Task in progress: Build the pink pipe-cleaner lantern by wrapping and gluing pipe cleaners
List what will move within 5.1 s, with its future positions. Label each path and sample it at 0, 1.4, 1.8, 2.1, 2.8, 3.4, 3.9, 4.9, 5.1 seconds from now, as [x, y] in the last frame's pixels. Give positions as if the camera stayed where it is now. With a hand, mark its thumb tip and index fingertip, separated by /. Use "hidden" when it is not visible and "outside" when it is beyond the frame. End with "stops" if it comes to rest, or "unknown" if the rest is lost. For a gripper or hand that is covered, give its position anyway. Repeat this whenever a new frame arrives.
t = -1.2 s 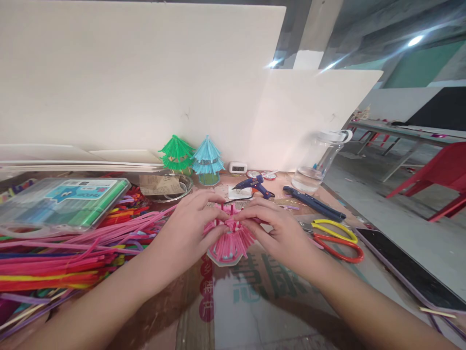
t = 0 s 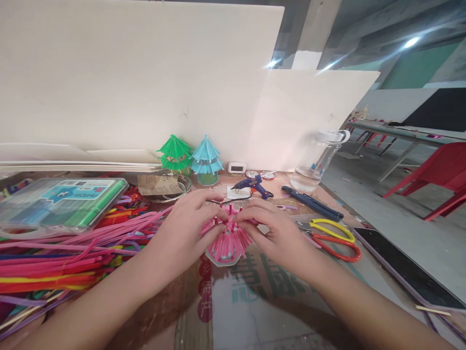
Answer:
left hand: [223, 220]/[231, 218] [227, 223]/[236, 226] [225, 225]/[238, 219] [221, 217]/[226, 217] [221, 224]/[228, 221] stops

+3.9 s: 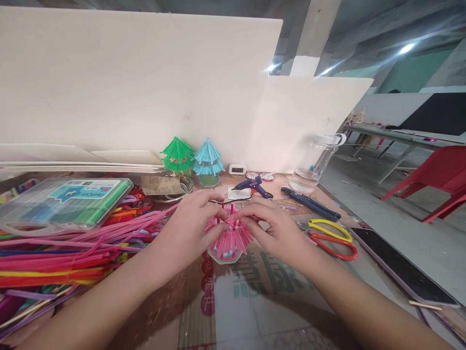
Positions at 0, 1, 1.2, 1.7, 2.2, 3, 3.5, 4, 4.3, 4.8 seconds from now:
red and yellow handled scissors: [325, 235] [325, 235] [325, 235] [325, 235] [325, 235] [325, 235] [325, 235] [325, 235] [325, 235] [309, 230]
long pink pipe cleaner: [233, 218] [233, 217] [233, 217] [233, 217] [233, 218] [234, 218] [240, 217] [242, 222] [282, 225] [287, 192]
left hand: [224, 221]/[231, 220] [224, 219]/[231, 221] [223, 218]/[231, 220] [221, 218]/[231, 216] [223, 221]/[231, 218] [227, 220]/[236, 214] [233, 222]/[242, 220] [232, 222]/[241, 224] [212, 201]/[209, 204] [210, 190]/[202, 194]
right hand: [245, 216]/[234, 222] [241, 219]/[236, 223] [243, 218]/[236, 222] [242, 218]/[235, 224] [243, 217]/[235, 223] [242, 219]/[235, 222] [245, 217]/[241, 219] [245, 224]/[238, 224] [298, 205]/[287, 206] [315, 233]/[298, 224]

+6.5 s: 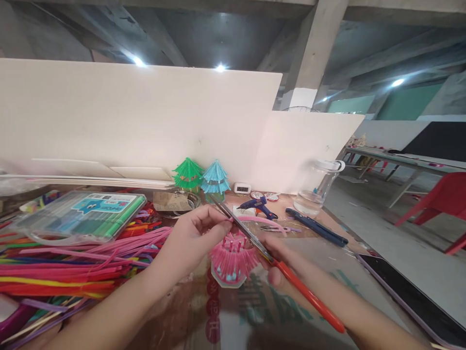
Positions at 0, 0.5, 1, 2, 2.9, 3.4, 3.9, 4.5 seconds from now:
red and yellow handled scissors: hidden [285, 239] [286, 248] stops
dark blue glue gun: [257, 205] [257, 205] [257, 205] [255, 203] [290, 194] [285, 220] [281, 225] [278, 226]
long pink pipe cleaner: [261, 221] [277, 227] stops
short pink pipe cleaner piece: hidden [228, 218] [230, 226] [227, 218] [208, 202] [222, 215] [231, 223] [231, 227]
left hand: [232, 224]/[229, 230] [225, 217]/[223, 220] [226, 225]/[225, 230] [218, 220]/[218, 223] [204, 203]/[202, 206] [215, 216]/[215, 221] [225, 225]/[224, 232] [226, 228]/[226, 234]

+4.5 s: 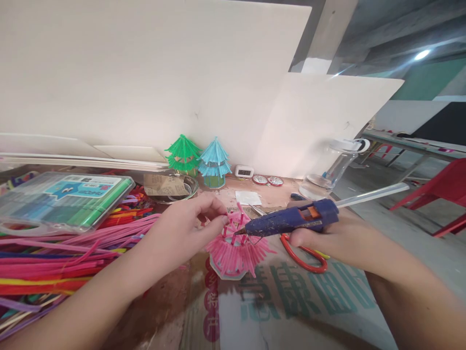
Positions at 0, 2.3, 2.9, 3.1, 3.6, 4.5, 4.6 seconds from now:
dark blue glue gun: [296, 219] [300, 213] [301, 215] [319, 195] [254, 185] [258, 191] [258, 191]
short pink pipe cleaner piece: [232, 217] [228, 210] [229, 211] [226, 207] [226, 209] [230, 218] [235, 218]
left hand: [225, 218]/[225, 225] [220, 212]/[220, 218] [220, 214]/[221, 221] [217, 211]/[217, 216] [216, 208]/[216, 214] [224, 216]/[219, 225] [227, 220]/[224, 229]
right hand: [282, 231]/[310, 239] [294, 223]/[288, 223] [299, 223]/[294, 224] [320, 203]/[306, 229] [254, 190]/[256, 189] [292, 181]/[291, 190] [272, 189]/[266, 196]

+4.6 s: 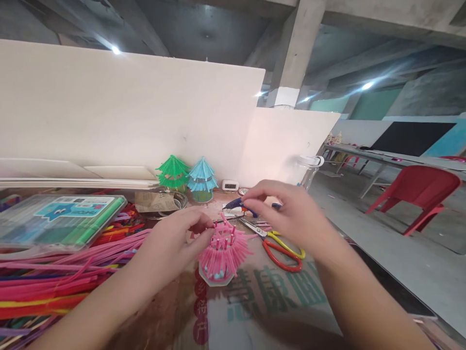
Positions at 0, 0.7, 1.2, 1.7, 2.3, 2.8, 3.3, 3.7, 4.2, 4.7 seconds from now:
short pink pipe cleaner piece: [219, 227] [222, 231] [226, 233] [227, 236] stops
left hand: [213, 228]/[210, 237] [219, 232]/[220, 237] [221, 231]/[223, 238] [226, 244]/[228, 238] [225, 242]/[226, 244] [225, 240]/[230, 234] [221, 240]/[226, 238] [223, 238]/[227, 233] [222, 237]/[226, 236] [221, 236]/[226, 237]
right hand: [245, 201]/[242, 207] [229, 230]/[228, 235] [232, 231]/[234, 236] [236, 230]/[232, 238] [234, 236]/[231, 244] [238, 232]/[233, 233] [235, 234]/[229, 243] [236, 233]/[231, 240] [237, 234]/[231, 241] [234, 235]/[227, 245]

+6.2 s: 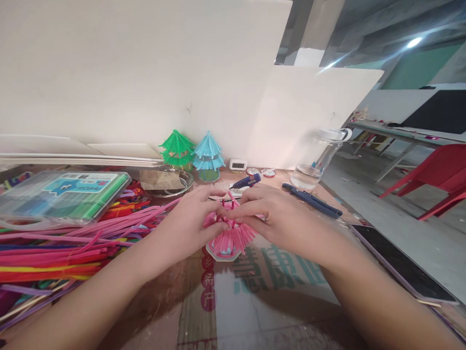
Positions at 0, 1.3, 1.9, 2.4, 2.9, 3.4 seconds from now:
left hand: [227, 218]/[235, 218] [228, 215]/[232, 213] [228, 215]/[232, 214] [228, 215]/[233, 214] [222, 213]/[234, 206] [221, 207]/[229, 198]
right hand: [236, 217]/[224, 221] [238, 219]/[230, 220] [235, 218]/[230, 223] [236, 219]/[231, 223] [241, 209]/[227, 209] [268, 176]/[273, 189]

